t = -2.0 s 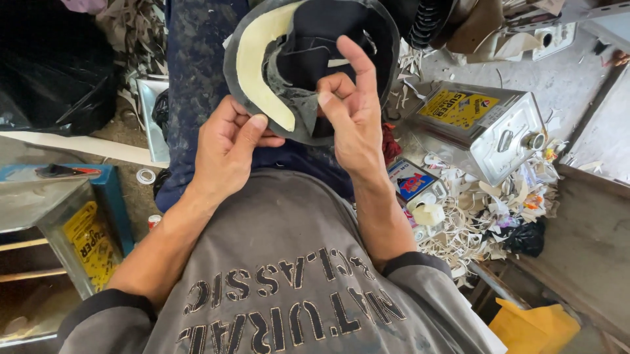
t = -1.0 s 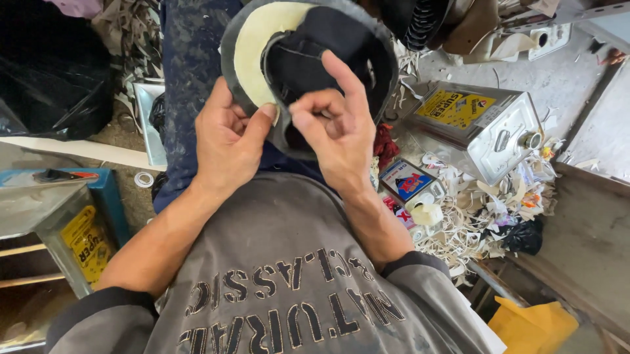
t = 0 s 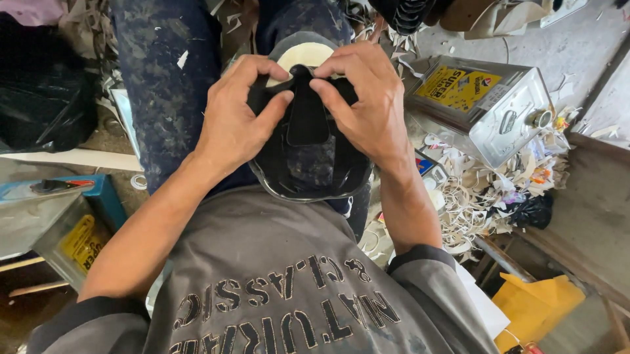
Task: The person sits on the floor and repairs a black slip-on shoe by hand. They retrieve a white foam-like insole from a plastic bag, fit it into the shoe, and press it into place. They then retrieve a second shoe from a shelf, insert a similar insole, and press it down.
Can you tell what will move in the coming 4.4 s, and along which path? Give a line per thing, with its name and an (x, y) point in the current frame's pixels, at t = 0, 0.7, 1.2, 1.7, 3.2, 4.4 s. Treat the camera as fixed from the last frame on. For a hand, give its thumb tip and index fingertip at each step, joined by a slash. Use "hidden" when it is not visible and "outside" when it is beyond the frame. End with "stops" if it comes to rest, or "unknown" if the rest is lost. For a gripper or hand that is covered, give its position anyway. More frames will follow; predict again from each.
black leather shoe upper: (309, 118) (312, 118) (311, 119) (312, 115) (310, 112) (310, 102)
left hand: (285, 93)/(281, 78) (291, 104)/(302, 65) (302, 92)/(301, 85) (287, 72)/(288, 72) (298, 91)/(299, 63) (292, 65)/(291, 57)
right hand: (315, 76)/(322, 74) (320, 78)/(320, 89) (321, 78)/(322, 89) (315, 67)/(320, 75) (320, 70)/(318, 67) (307, 50)/(309, 41)

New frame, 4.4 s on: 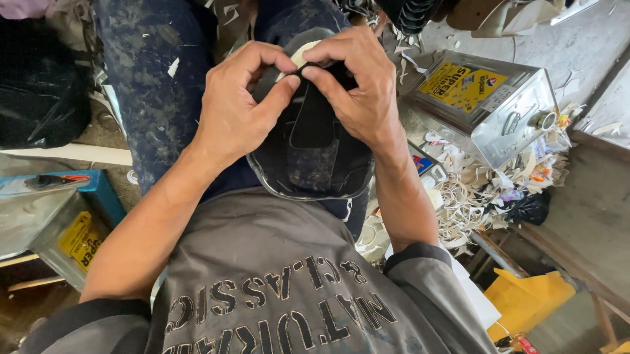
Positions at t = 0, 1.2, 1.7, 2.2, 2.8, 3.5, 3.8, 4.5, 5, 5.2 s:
black leather shoe upper: (310, 118) (301, 107) (302, 107) (300, 104) (297, 117) (300, 125) (303, 126) (306, 130) (305, 133) (310, 136)
left hand: (292, 78)/(290, 71) (295, 51)/(290, 53) (309, 68)/(302, 60) (299, 60)/(274, 60) (298, 82)/(296, 83) (294, 85)/(294, 83) (297, 86)/(287, 92) (299, 88)/(292, 91) (300, 89)/(288, 95) (302, 92)/(286, 96)
right hand: (307, 65)/(310, 56) (314, 46)/(329, 14) (320, 54)/(341, 26) (313, 47)/(334, 16) (368, 75)/(370, 55) (318, 90)/(321, 92) (326, 93)/(347, 61) (328, 94)/(327, 81) (332, 100)/(345, 72) (350, 94)/(380, 79)

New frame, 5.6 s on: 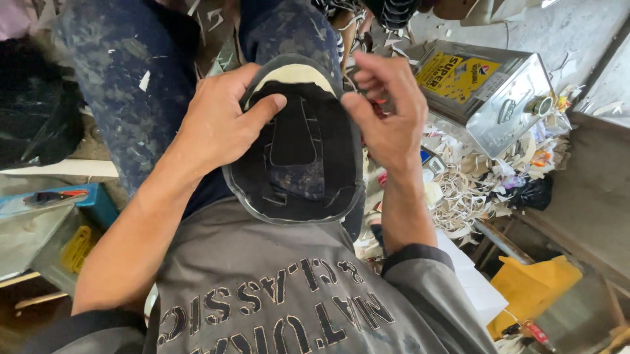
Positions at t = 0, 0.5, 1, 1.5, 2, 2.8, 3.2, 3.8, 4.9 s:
black leather shoe upper: (293, 140) (295, 140) (293, 138) (292, 133) (292, 130) (295, 170) (298, 170) (311, 181) (317, 185)
left hand: (279, 95)/(265, 103) (287, 97)/(283, 97) (285, 95)/(277, 100) (282, 93)/(272, 97) (277, 91)/(262, 101) (275, 128)/(271, 132) (280, 132)/(276, 138) (318, 147)/(306, 144) (331, 139)/(305, 146)
right hand: (347, 95)/(358, 61) (313, 105)/(322, 115) (317, 85)/(315, 82) (314, 76)/(317, 75) (338, 28)/(341, 6) (315, 142)/(325, 143) (340, 119)/(356, 78) (312, 134)/(323, 130) (324, 139)/(329, 119)

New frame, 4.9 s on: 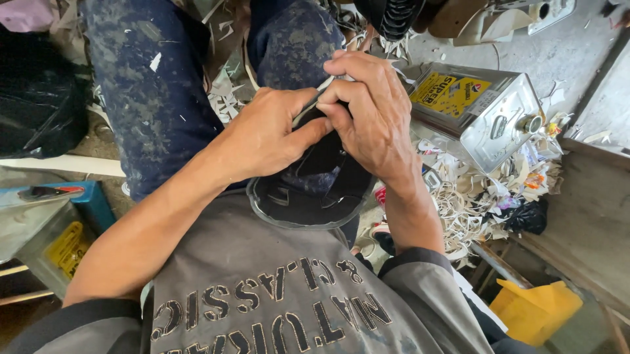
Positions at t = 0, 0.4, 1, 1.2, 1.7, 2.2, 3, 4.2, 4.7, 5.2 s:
black leather shoe upper: (315, 162) (316, 161) (315, 162) (315, 162) (305, 147) (298, 153) (288, 188) (162, 101) (179, 91) (159, 121)
left hand: (330, 122)/(305, 128) (318, 114)/(289, 134) (312, 129)/(292, 135) (316, 119)/(292, 134) (293, 82)/(260, 112) (275, 146)/(274, 121) (247, 143)/(252, 102) (139, 131)/(146, 102) (166, 143)/(174, 116) (132, 143)/(153, 123)
right hand: (324, 109)/(329, 97) (381, 89)/(390, 47) (334, 115)/(342, 112) (333, 125)/(354, 95) (383, 80)/(346, 50) (347, 107)/(339, 110) (330, 130)/(322, 136) (273, 155)/(301, 80) (292, 139)/(312, 99) (262, 174)/(277, 146)

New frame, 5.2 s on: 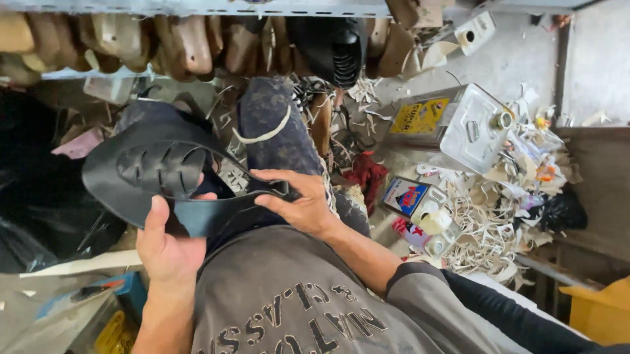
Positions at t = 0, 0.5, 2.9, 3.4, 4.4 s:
black leather shoe upper: (172, 175) (157, 156) (51, 238) (15, 213) (198, 140)
wooden shoe last: hidden hidden hidden (220, 134) (243, 136)
left hand: (156, 197)/(169, 181) (142, 183)/(134, 155) (54, 268)/(24, 242) (20, 260)/outside (129, 165)/(133, 162)
right hand: (252, 198)/(258, 174) (336, 131)/(338, 118) outside (275, 122)/(278, 90) (262, 153)/(268, 120)

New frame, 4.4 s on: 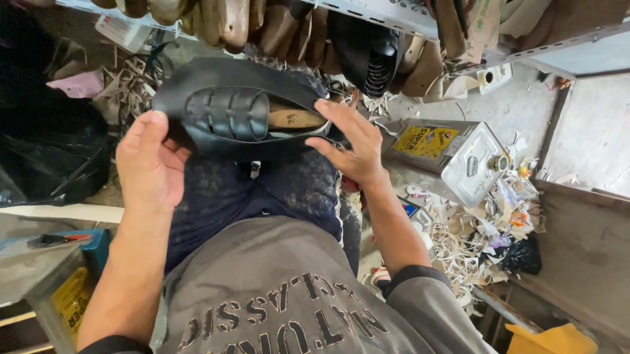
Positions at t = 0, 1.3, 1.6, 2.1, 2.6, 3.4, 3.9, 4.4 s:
black leather shoe upper: (241, 110) (231, 109) (232, 108) (227, 107) (226, 105) (235, 105) (235, 109) (229, 109)
wooden shoe last: (287, 118) (278, 116) (281, 113) (282, 114) (281, 114) (283, 114) (273, 119) (279, 120)
left hand: (160, 117)/(163, 116) (157, 118)/(152, 119) (157, 115)/(152, 117) (163, 113)/(157, 124) (158, 112)/(154, 123) (153, 110)/(152, 123) (145, 114)/(145, 124) (148, 110)/(142, 125)
right hand: (305, 140)/(321, 109) (307, 132)/(312, 99) (307, 129)/(311, 95) (308, 130)/(314, 97) (307, 130)/(313, 97) (306, 131)/(313, 92) (322, 137)/(337, 88) (308, 136)/(314, 102)

